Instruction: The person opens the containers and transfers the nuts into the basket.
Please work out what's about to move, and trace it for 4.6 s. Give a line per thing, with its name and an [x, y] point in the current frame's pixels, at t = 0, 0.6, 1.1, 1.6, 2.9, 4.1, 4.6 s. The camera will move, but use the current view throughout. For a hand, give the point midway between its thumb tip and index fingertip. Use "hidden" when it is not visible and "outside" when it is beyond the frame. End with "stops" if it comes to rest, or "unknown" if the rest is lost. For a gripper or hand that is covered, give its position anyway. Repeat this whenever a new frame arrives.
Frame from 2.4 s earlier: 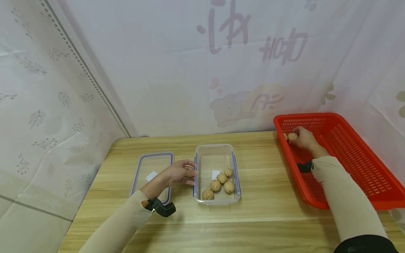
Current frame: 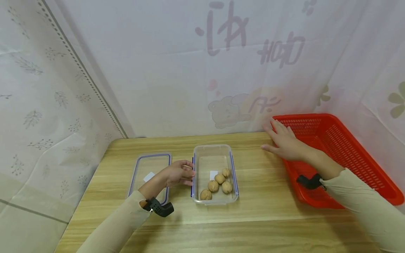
tan walnut: [206, 195] [206, 195] [206, 195] [206, 195] [205, 196] [205, 193] [206, 185]
right hand: [258, 136] [231, 149] [213, 159] [202, 171] [200, 194] [199, 195] [199, 188]

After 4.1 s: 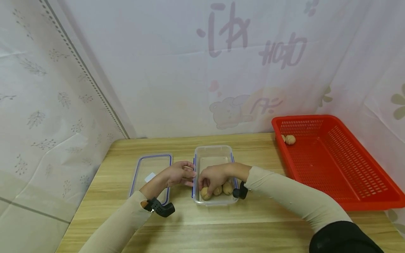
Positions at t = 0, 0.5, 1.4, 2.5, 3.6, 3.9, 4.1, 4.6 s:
tan walnut: [206, 193] [207, 185] [219, 162] [268, 132] [301, 128] [302, 131] [302, 133] [301, 138]
right hand: [200, 195] [200, 188] [213, 163] [263, 131] [298, 127] [299, 128] [298, 131] [299, 137]

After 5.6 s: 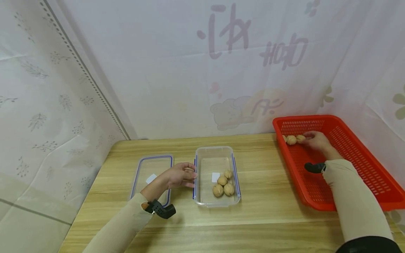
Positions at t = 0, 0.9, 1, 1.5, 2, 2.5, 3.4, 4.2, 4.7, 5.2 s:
right hand: [299, 138] [303, 127] [304, 127] [302, 126] [289, 129] [270, 134] [233, 150] [210, 175] [207, 190] [211, 191]

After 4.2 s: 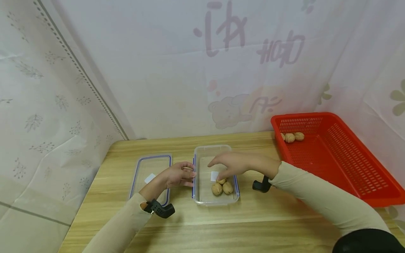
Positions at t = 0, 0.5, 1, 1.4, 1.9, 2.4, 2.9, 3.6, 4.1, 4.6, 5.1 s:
tan walnut: [217, 189] [217, 189] [216, 189] [215, 189] [213, 186] [212, 179] [214, 171] [227, 155] [252, 137] [279, 126] [298, 123]
right hand: [208, 174] [206, 189] [209, 190] [209, 190] [206, 187] [205, 179] [206, 173] [220, 155] [246, 136] [274, 125] [296, 120]

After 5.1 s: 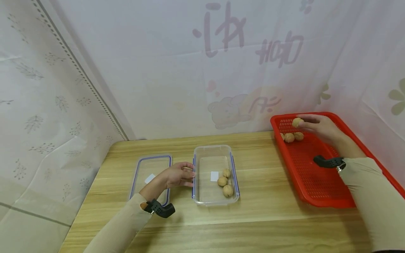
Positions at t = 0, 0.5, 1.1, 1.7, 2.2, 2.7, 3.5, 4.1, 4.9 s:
tan walnut: [297, 123] [309, 128] [310, 134] stops
right hand: [295, 120] [306, 124] [309, 131] [308, 134] [307, 134] [309, 124] [296, 117] [279, 122] [256, 129]

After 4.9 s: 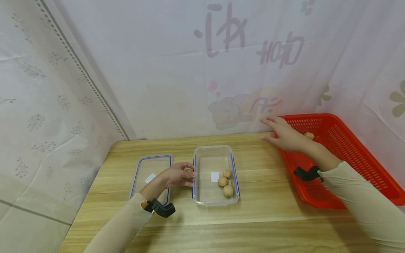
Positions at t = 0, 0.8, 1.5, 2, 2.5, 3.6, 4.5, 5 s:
small tan walnut: [227, 174] [227, 174] [227, 174] [227, 174] [227, 174] [227, 173] [218, 166] [216, 158]
right hand: [257, 129] [230, 142] [215, 152] [211, 162] [217, 169] [222, 175] [211, 168] [209, 160]

